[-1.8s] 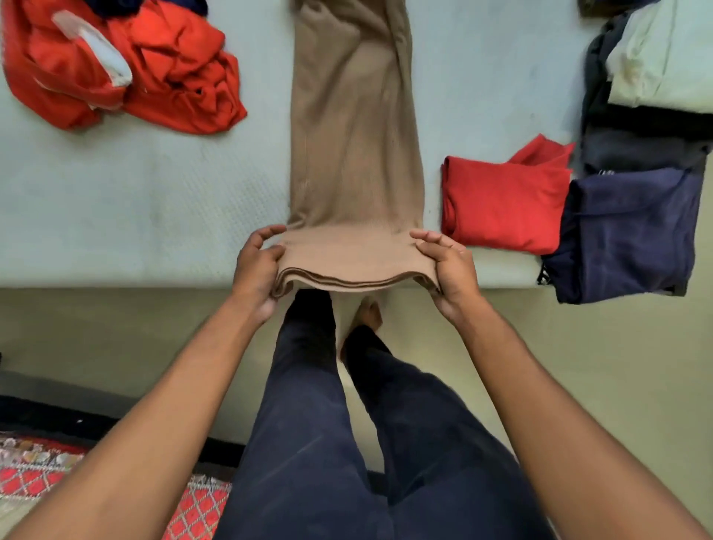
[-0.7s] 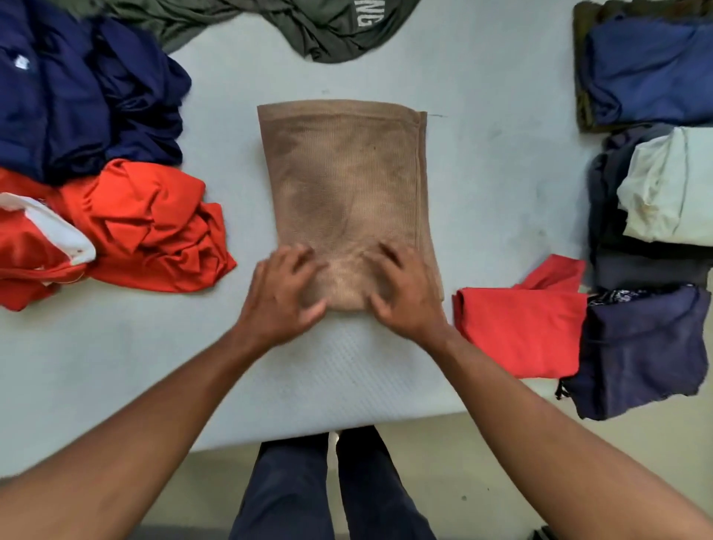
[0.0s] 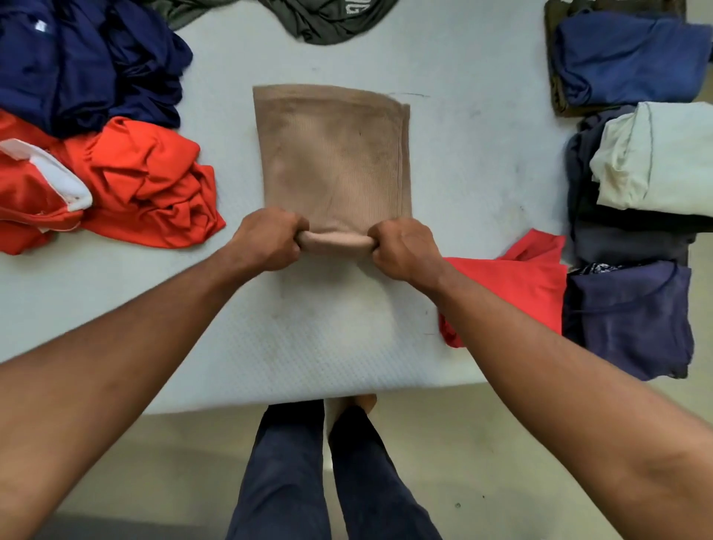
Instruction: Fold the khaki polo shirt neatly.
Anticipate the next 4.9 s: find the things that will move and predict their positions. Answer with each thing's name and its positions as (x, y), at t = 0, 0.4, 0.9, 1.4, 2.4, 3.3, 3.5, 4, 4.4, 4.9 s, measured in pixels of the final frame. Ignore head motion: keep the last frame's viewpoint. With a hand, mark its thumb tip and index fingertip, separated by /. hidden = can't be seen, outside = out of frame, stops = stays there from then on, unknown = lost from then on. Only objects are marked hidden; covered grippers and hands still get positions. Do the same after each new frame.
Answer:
khaki polo shirt: (334, 169) (335, 270) (340, 236) (338, 239) (339, 221) (529, 273) (514, 290) (513, 299) (502, 300) (511, 303)
left hand: (292, 243)/(301, 244) (289, 310)/(305, 315) (267, 203)/(277, 180) (332, 258)/(322, 216) (308, 252)/(329, 222) (476, 319)/(517, 280) (477, 331)/(497, 302) (512, 356)/(497, 326) (502, 313)/(492, 270) (476, 287)/(469, 271)
right hand: (382, 248)/(377, 249) (400, 309)/(397, 314) (390, 201)/(375, 192) (351, 240)/(363, 208) (360, 260)/(352, 226) (572, 328)/(549, 284) (551, 344)/(533, 300) (539, 350)/(533, 308) (510, 304)/(520, 270) (524, 287)/(520, 270)

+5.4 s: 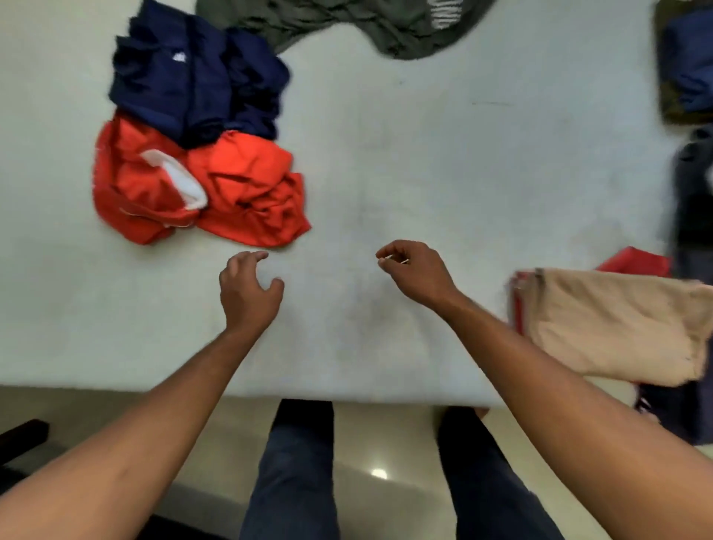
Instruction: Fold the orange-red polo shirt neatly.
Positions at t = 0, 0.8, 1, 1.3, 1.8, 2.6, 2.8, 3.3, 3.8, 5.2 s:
orange-red polo shirt: (200, 184) (276, 230) (300, 255) (300, 251) (301, 260) (327, 263) (324, 257) (318, 243) (297, 248) (333, 277)
left hand: (276, 285)/(265, 261) (156, 209)/(146, 220) (164, 212)/(160, 218) (147, 229)/(156, 215) (198, 312)/(214, 291) (255, 310)/(241, 295) (203, 296)/(210, 291) (228, 293)/(220, 275) (101, 336)/(118, 318) unknown
right hand: (381, 261)/(377, 258) (266, 271)/(284, 273) (305, 327)/(314, 322) (183, 180)/(206, 164) (258, 279)/(264, 276) (264, 202)/(259, 202) (280, 181)/(271, 178) (310, 187)/(300, 178) (258, 189)/(263, 189) unknown

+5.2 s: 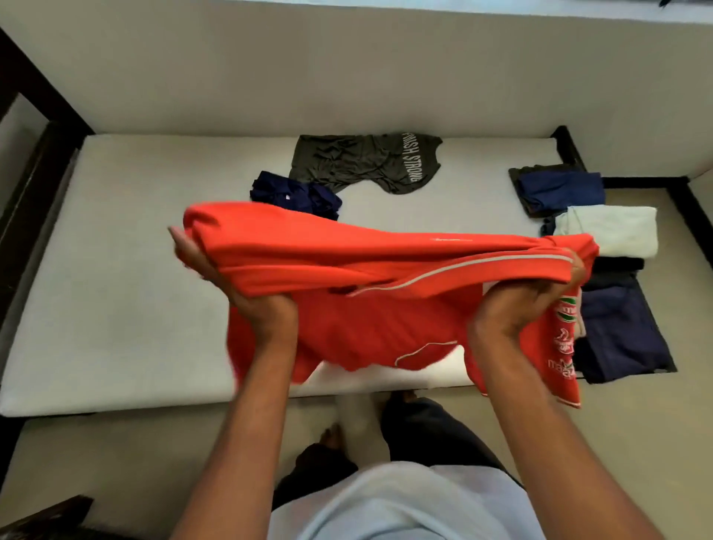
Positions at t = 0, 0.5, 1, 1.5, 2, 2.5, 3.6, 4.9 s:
orange-red polo shirt: (384, 292) (387, 253) (380, 281) (382, 275) (384, 280) (382, 275) (405, 267) (399, 264)
left hand: (248, 255)/(201, 250) (323, 177)/(301, 166) (341, 314)/(320, 299) (330, 322)/(323, 319) (335, 351)/(331, 356) (334, 302)/(331, 293) (474, 225)/(477, 212) (371, 217)/(373, 216)
right hand: (544, 260)/(545, 253) (457, 168)/(460, 169) (440, 321)/(448, 319) (445, 325)/(443, 322) (450, 359)/(456, 349) (446, 313)/(448, 307) (482, 250)/(497, 255) (416, 228)/(413, 224)

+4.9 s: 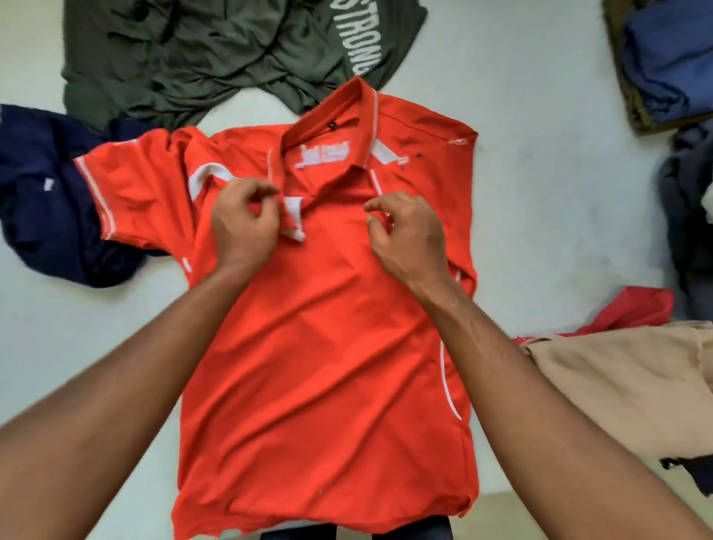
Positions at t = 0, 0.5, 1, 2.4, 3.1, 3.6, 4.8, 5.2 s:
orange-red polo shirt: (329, 317) (288, 317) (246, 319) (305, 324) (308, 336) (332, 350) (400, 302) (397, 300)
left hand: (253, 206)/(261, 198) (138, 216)/(121, 241) (86, 255)/(98, 286) (225, 258)/(225, 254) (226, 472)/(228, 436) (267, 485)/(261, 466) (429, 449)/(420, 427) outside/(411, 520)
right hand: (363, 219)/(357, 208) (160, 172)/(144, 132) (91, 180)/(79, 173) (265, 188)/(251, 189) (217, 214)/(207, 210) (267, 208)/(249, 208) (455, 300)/(447, 269) (453, 402)/(454, 388)

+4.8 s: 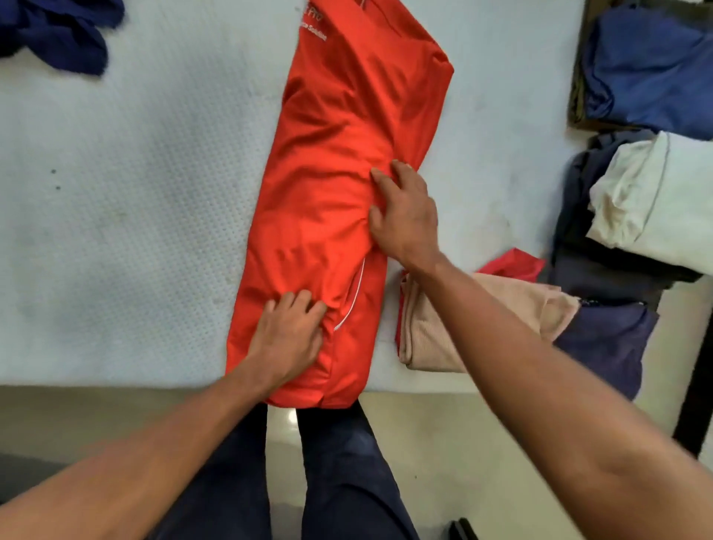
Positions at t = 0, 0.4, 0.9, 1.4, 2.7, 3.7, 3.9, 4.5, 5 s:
orange-red polo shirt: (329, 206) (329, 212) (331, 225) (321, 243) (324, 276) (330, 279) (333, 278) (330, 287) (324, 293)
left hand: (315, 339)/(313, 321) (270, 419)/(281, 399) (287, 381)/(285, 385) (229, 429)/(248, 415) (371, 288)/(378, 288) (223, 410)/(236, 404) (236, 385)/(239, 379) (265, 360)/(269, 366) (241, 404)/(261, 397)
right hand: (378, 213)/(380, 184) (348, 303)/(353, 293) (346, 370)/(347, 367) (320, 393)/(326, 399) (366, 359)/(370, 359) (341, 373)/(371, 353) (351, 372)/(370, 363) (348, 392)/(346, 382) (327, 401)/(335, 377)

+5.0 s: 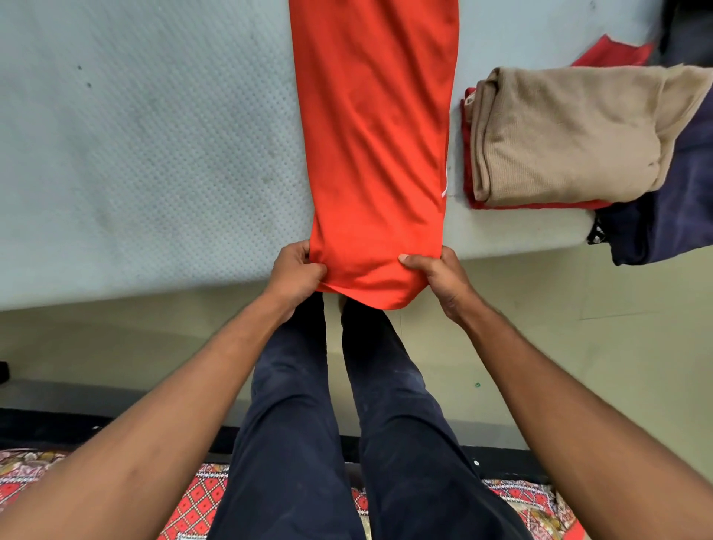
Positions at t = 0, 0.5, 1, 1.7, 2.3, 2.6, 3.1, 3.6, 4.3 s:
orange-red polo shirt: (375, 139) outside outside outside (363, 0) outside outside outside (367, 2)
left hand: (315, 276)/(332, 265) (299, 118)/(317, 69) outside (335, 48)/(358, 9) (311, 54)/(303, 65) outside outside (359, 1)/outside (331, 79)/(355, 13)
right hand: (401, 260)/(404, 243) (453, 90)/(466, 44) outside (415, 69)/outside (425, 70)/(426, 75) outside outside outside (391, 101)/(381, 9)

